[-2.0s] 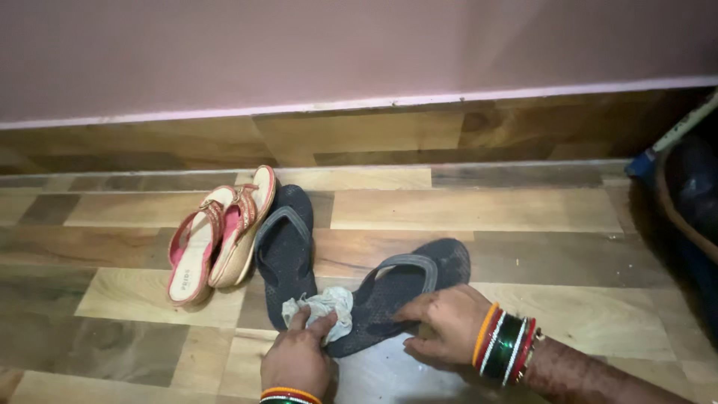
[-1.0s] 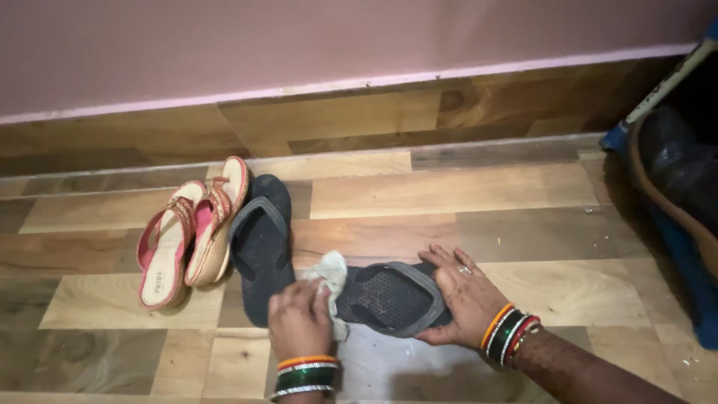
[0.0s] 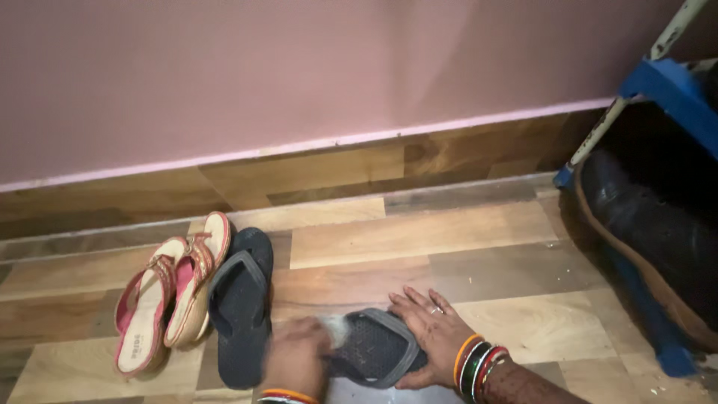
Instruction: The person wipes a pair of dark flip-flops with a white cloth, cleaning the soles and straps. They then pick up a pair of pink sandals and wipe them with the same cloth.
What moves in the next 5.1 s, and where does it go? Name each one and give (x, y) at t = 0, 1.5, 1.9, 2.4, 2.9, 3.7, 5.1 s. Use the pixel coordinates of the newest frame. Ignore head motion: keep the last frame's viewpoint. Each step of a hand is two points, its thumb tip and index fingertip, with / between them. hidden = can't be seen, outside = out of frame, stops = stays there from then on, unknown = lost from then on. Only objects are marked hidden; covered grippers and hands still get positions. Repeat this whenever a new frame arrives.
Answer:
dark flip-flop: (368, 347) (377, 345) (338, 356) (346, 359) (343, 359) (345, 353) (402, 348)
white cloth: (332, 330) (348, 348) (375, 400) (346, 361) (366, 360) (356, 349) (381, 298)
left hand: (321, 348)/(328, 340) (344, 372)/(345, 344) outside/(375, 388) (358, 401)/(362, 365) (379, 403)/(380, 370) (345, 398)/(348, 361) (386, 344)/(394, 314)
right hand: (402, 388)/(396, 306) (415, 367)/(386, 291) (391, 393)/(389, 333) outside/(397, 344) outside/(396, 343) outside/(401, 341) (441, 388)/(424, 325)

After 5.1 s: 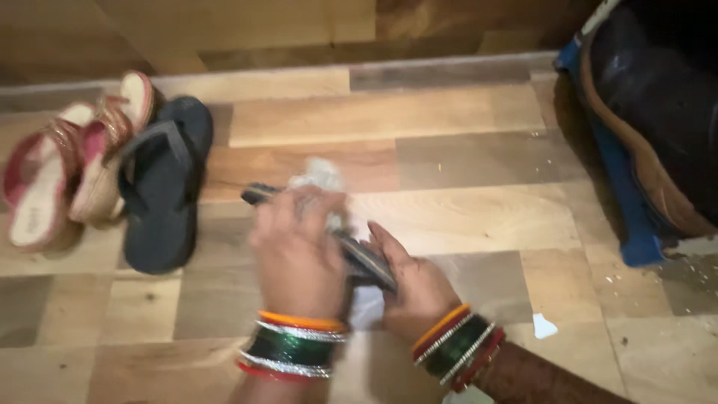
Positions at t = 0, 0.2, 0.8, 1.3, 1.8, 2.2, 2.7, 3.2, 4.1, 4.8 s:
dark flip-flop: (348, 249) (326, 248) (301, 226) (321, 247) (304, 238) (307, 224) (287, 188) (295, 196) (321, 214) (288, 258)
white cloth: (321, 185) (338, 229) (336, 227) (331, 223) (258, 180) (257, 165) (266, 99) (246, 126) (324, 190) (274, 221)
left hand: (324, 239)/(335, 204) (346, 268)/(361, 234) (340, 263)/(354, 225) (333, 228)/(333, 202) (251, 169)/(239, 163) (253, 156)/(248, 160) (240, 125)/(228, 143) (210, 99)/(223, 121) (331, 198)/(286, 183) (250, 219)/(251, 202)
right hand: (387, 291)/(375, 225) (381, 319)/(353, 272) (372, 290)/(360, 248) (378, 291)/(353, 247) (380, 287)/(343, 247) (351, 318)/(343, 216) (307, 219)/(283, 175) (298, 226)/(274, 171) (355, 268)/(405, 133) (353, 306)/(335, 257)

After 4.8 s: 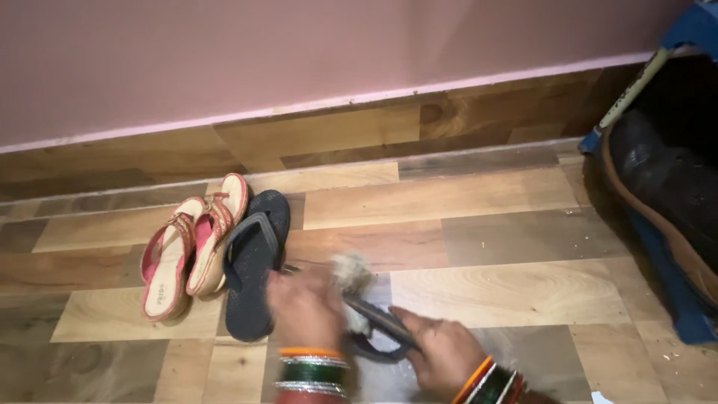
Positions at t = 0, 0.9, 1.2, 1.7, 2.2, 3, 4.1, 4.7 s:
dark flip-flop: (359, 311) (372, 312) (348, 311) (367, 294) (386, 280) (395, 278) (380, 268) (362, 258)
white cloth: (349, 281) (369, 289) (318, 280) (310, 261) (305, 256) (304, 264) hidden (362, 289)
left hand: (331, 279)/(331, 265) (353, 296)/(362, 282) (288, 284)/(298, 268) (306, 294)/(304, 261) (332, 303)/(323, 257) (339, 287)/(323, 263) (342, 278)/(320, 262) (342, 263)/(334, 258)
right hand: (415, 354)/(398, 310) (410, 342)/(387, 306) (409, 339)/(382, 303) (425, 307)/(408, 280) (420, 279)/(423, 252) (429, 287)/(415, 253) (490, 307)/(481, 270) (491, 213)/(465, 222)

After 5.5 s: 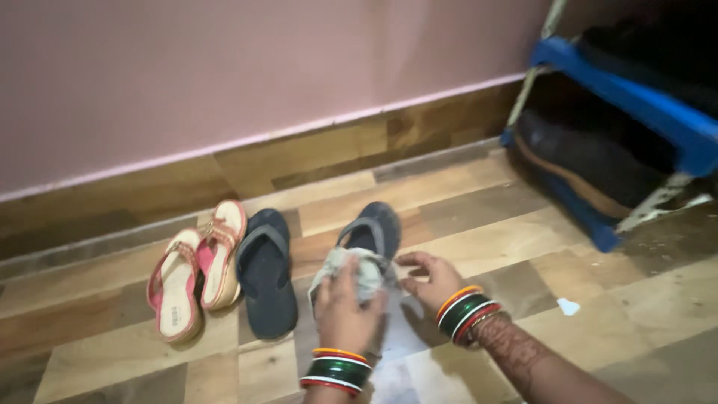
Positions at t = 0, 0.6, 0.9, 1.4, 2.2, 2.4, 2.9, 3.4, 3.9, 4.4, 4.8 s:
dark flip-flop: (368, 245) (386, 343) (379, 339) (374, 337) (369, 327) (354, 319) (383, 331) (386, 334) (376, 327) (375, 328) (381, 329)
white cloth: (353, 275) (339, 313) (330, 308) (338, 311) (290, 287) (406, 299) (357, 282) (381, 298) (329, 307) (340, 324) (372, 316)
left hand: (384, 298)/(356, 259) (359, 338)/(354, 317) (329, 317)/(328, 305) (334, 322)/(327, 306) (292, 307)/(286, 288) (392, 341)/(422, 313) (356, 324)/(372, 289) (370, 327)/(383, 307) (323, 333)/(335, 325) (318, 335)/(326, 334) (358, 334)/(376, 318)
right hand: (404, 283)/(400, 262) (382, 352)/(412, 269) (395, 395)/(413, 301) (383, 386)/(411, 307) (386, 385)/(422, 303) (394, 383)/(420, 319) (384, 386)/(413, 304) (386, 378)/(419, 309) (387, 381)/(414, 305) stops

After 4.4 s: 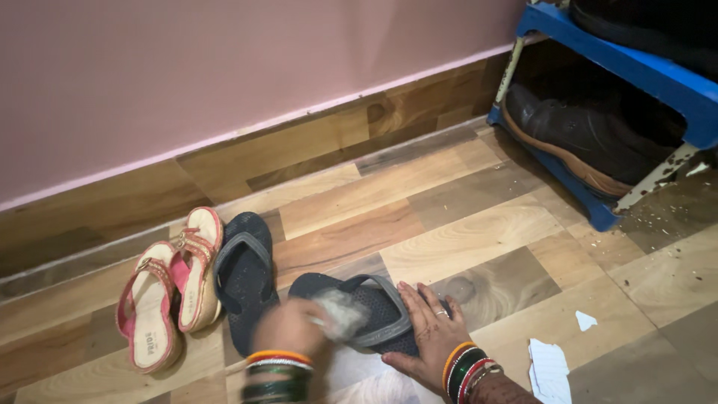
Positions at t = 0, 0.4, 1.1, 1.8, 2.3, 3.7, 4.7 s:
dark flip-flop: (372, 312) (378, 312) (364, 301) (359, 300) (356, 302) (364, 279) (382, 307)
white cloth: (339, 314) (369, 301) (390, 321) (330, 338) (340, 350) (420, 276) (336, 255)
left hand: (320, 327)/(327, 325) (357, 319)/(373, 302) (377, 326)/(392, 306) (382, 320)/(392, 322) (381, 319)/(394, 319) (419, 316)/(430, 306) (328, 289)/(333, 274)
right hand: (387, 360)/(402, 283) (391, 359)/(405, 283) (391, 355)/(401, 282) (390, 356)/(399, 285) (390, 359)/(402, 285) (425, 316)/(422, 305) (401, 317)/(400, 307)

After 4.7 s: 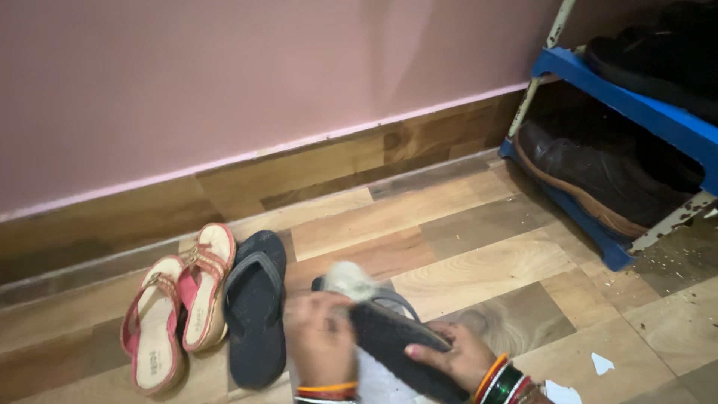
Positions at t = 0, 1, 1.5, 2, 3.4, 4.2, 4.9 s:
dark flip-flop: (390, 339) (377, 330) (372, 329) (371, 308) (415, 296) (458, 263) (497, 264)
dark flip-flop: (256, 309) (256, 309) (256, 309) (256, 309) (270, 279) (350, 317) (360, 321)
white cloth: (349, 284) (442, 344) (411, 315) (301, 316) (316, 317) (353, 360) (355, 357)
left hand: (339, 318)/(345, 303) (436, 376)/(451, 365) (408, 358)/(425, 334) (287, 311)/(276, 286) (308, 328)/(286, 292) (328, 349)/(344, 344) (330, 345)/(344, 341)
right hand: (410, 351)/(408, 340) (431, 308)/(406, 325) (434, 314)/(416, 314) (433, 351)/(414, 306) (433, 266)/(419, 240) (447, 320)/(416, 277) (519, 248)/(499, 247)

